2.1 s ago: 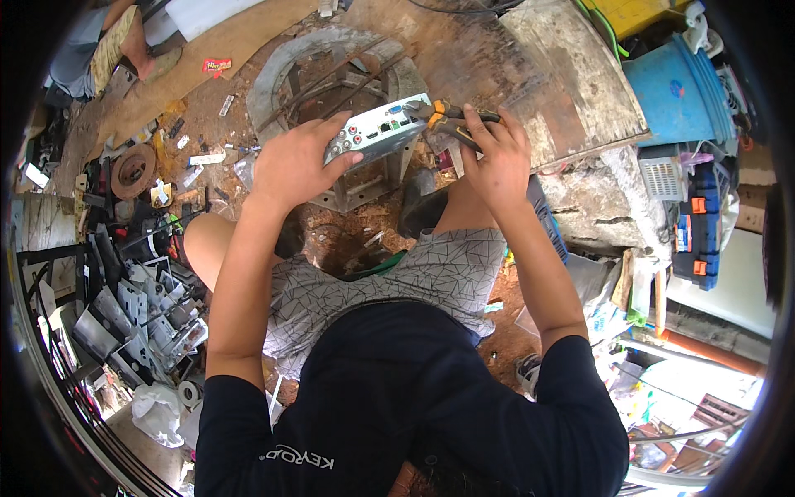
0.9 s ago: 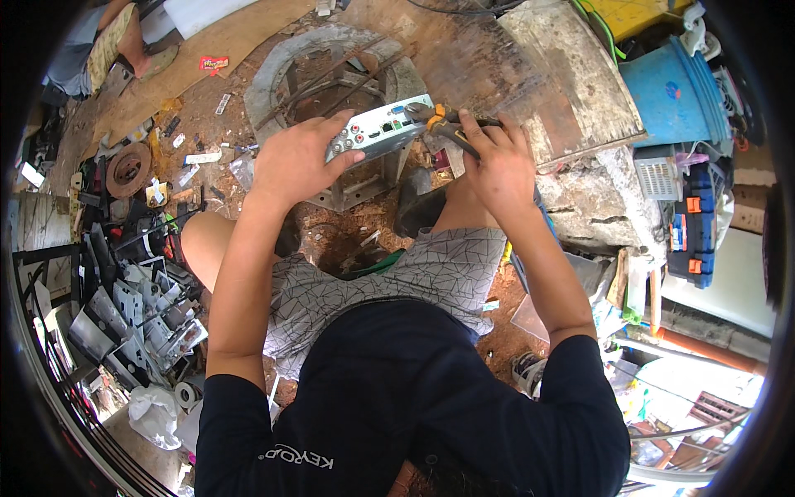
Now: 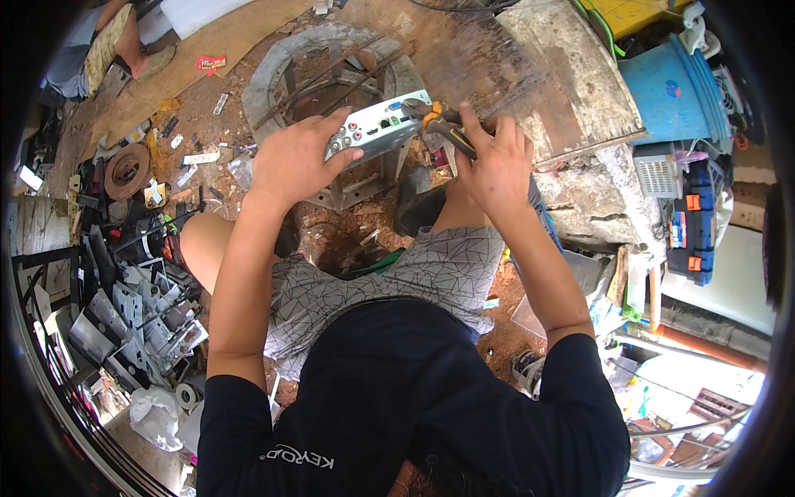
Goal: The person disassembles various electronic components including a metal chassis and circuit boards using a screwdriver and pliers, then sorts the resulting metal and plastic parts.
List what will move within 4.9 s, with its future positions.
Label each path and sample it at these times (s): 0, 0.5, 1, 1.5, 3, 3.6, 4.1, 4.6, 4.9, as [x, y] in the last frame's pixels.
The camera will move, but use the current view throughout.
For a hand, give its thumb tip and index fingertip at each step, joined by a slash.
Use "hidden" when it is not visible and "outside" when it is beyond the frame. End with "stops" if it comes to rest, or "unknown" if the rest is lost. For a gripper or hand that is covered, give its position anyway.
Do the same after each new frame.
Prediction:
yellow and black pliers: [447, 125] [451, 118] [422, 62] [528, 79] [397, 176] [386, 175] [387, 171] stops
left hand: [356, 152]/[347, 109] [355, 152]/[348, 109] [350, 156]/[348, 112] [355, 149]/[339, 108] [369, 160]/[345, 119] [353, 151]/[346, 116] stops
right hand: [464, 148]/[469, 106] [467, 139]/[475, 97] [455, 50]/[418, 39] [505, 104]/[515, 88] [399, 183]/[389, 166] [393, 182]/[379, 169] [395, 178]/[377, 163] [397, 168]/[370, 160] [401, 164]/[370, 160]

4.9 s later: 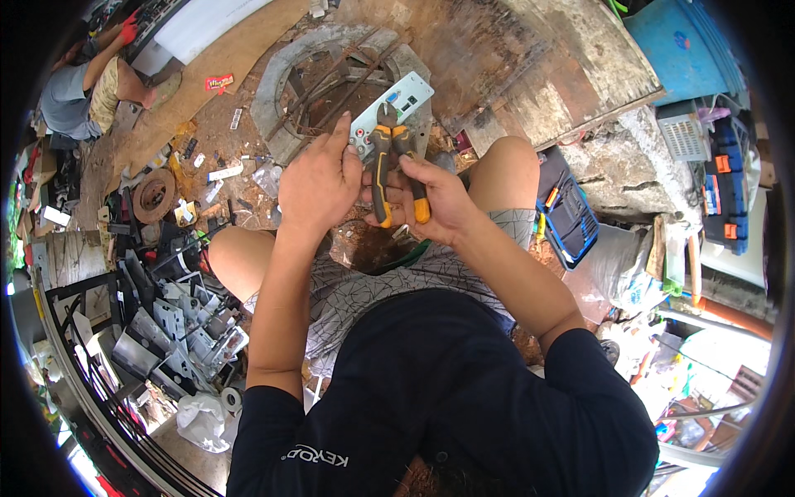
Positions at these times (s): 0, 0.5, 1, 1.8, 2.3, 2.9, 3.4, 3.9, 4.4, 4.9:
silver metal chassis with circuit board: [388, 116] [385, 119] [385, 121] [386, 117] [387, 118] [386, 123] [380, 123] [376, 121] [361, 130] [370, 125]
yellow and black pliers: [395, 162] [426, 162] [418, 175] [390, 160] [388, 161] [439, 152] [466, 67] [414, 70] hidden hidden
left hand: [350, 150]/[344, 117] [350, 149]/[345, 116] [348, 145]/[345, 113] [347, 145]/[345, 115] [347, 145]/[345, 115] [348, 145]/[347, 114] [360, 150]/[341, 113] [356, 152]/[335, 112] [361, 146]/[337, 106] [369, 147]/[345, 111]
right hand: [406, 156]/[375, 157] [436, 149]/[408, 158] [420, 195]/[406, 165] [398, 173]/[374, 155] [396, 166]/[369, 160] [451, 146]/[423, 159] [462, 78]/[465, 73] [412, 76]/[424, 58] [386, 101]/[382, 90] [401, 98]/[400, 90]

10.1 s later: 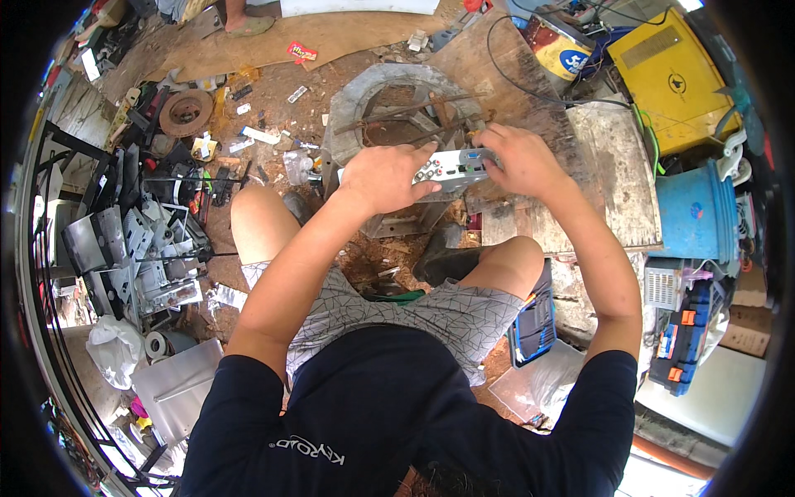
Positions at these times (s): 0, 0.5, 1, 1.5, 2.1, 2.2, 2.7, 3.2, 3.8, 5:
silver metal chassis with circuit board: [447, 171] [446, 170] [447, 170] [446, 169] [423, 169] [427, 151] [412, 139] [382, 145] [383, 158] [404, 165]
orange-handled screwdriver: hidden hidden hidden hidden hidden hidden hidden hidden [522, 302] [537, 190]
bundle of blue and multicolored cables: hidden hidden hidden hidden [465, 146] [476, 138] [461, 133] [415, 128] hidden [441, 151]
left hand: [435, 187]/[428, 146] [435, 185]/[430, 144] [435, 185]/[430, 144] [431, 188]/[424, 148] [426, 215]/[428, 185] [417, 210]/[428, 182] [381, 196]/[399, 179] [371, 193]/[379, 173] [374, 211]/[382, 194] [422, 188]/[418, 169]
right hand: [484, 159]/[487, 150] [488, 162]/[488, 149] [493, 157]/[487, 145] [483, 179]/[481, 149] [499, 225]/[514, 197] [495, 234]/[512, 204] [505, 201]/[501, 189] [534, 179]/[545, 170] [510, 308]/[525, 299] [526, 210]/[529, 197]

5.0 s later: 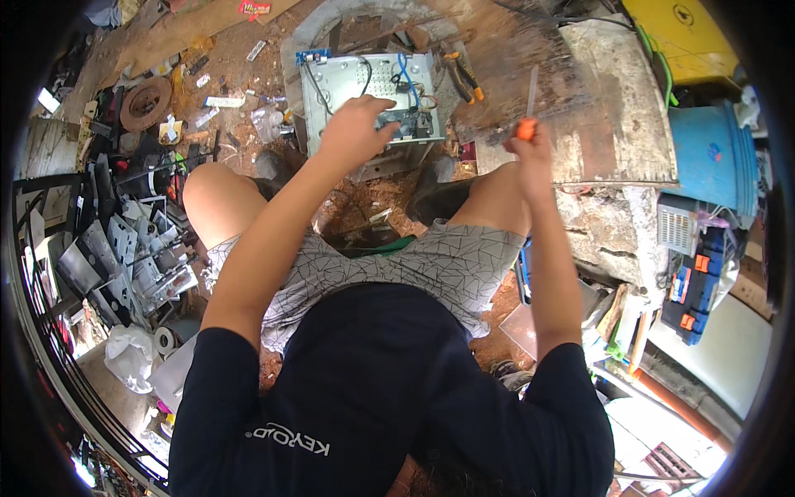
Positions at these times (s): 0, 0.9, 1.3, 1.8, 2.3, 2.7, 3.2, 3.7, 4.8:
orange-handled screwdriver: [529, 114] [435, 118] [437, 118] [437, 118] [296, 118] [359, 105] [358, 102] stops
bundle of blue and multicolored cables: [407, 80] [418, 80] [423, 84] [421, 83] [421, 83] [422, 74] [432, 73] [428, 74] [441, 79]
left hand: [391, 125]/[384, 104] [406, 113]/[399, 107] [405, 113]/[400, 106] [400, 108]/[394, 96] [313, 90]/[328, 97] [388, 117]/[374, 96] [386, 116]/[366, 100] [387, 115]/[370, 100] [384, 112]/[374, 104]
right hand: [518, 138]/[521, 123] [432, 127]/[441, 129] [432, 127]/[441, 127] [435, 124]/[444, 127] [390, 140]/[394, 119] [418, 116]/[420, 108] [421, 115]/[420, 113] [420, 113]/[422, 110] [422, 111]/[424, 105]

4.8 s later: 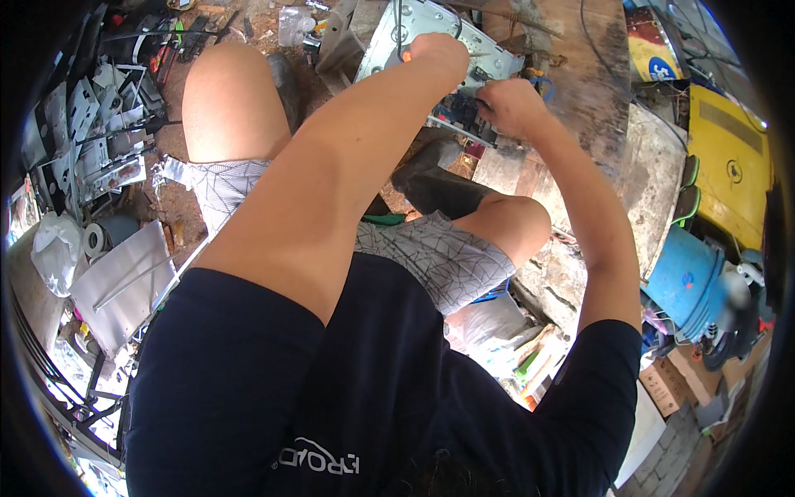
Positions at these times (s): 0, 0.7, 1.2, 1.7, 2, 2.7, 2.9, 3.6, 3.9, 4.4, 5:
orange-handled screwdriver: [422, 56] [434, 55] [422, 55] [431, 58] [423, 56] outside outside outside outside outside [544, 163]
bundle of blue and multicolored cables: [522, 92] [534, 91] [529, 106] [519, 114] [529, 98] [543, 195] [488, 202] [369, 87] hidden hidden hidden
left hand: [449, 86]/[442, 72] [448, 89]/[438, 66] [450, 88]/[441, 69] [452, 82]/[448, 73] [450, 76]/[443, 78] outside outside outside outside outside/[459, 1] [439, 86]/[419, 30]
right hand: [485, 108]/[488, 102] [516, 95]/[517, 79] [504, 116]/[501, 109] [507, 121]/[501, 112] [534, 92]/[525, 81] [561, 166]/[552, 142] [486, 191]/[474, 163] [357, 65]/[328, 60] unknown

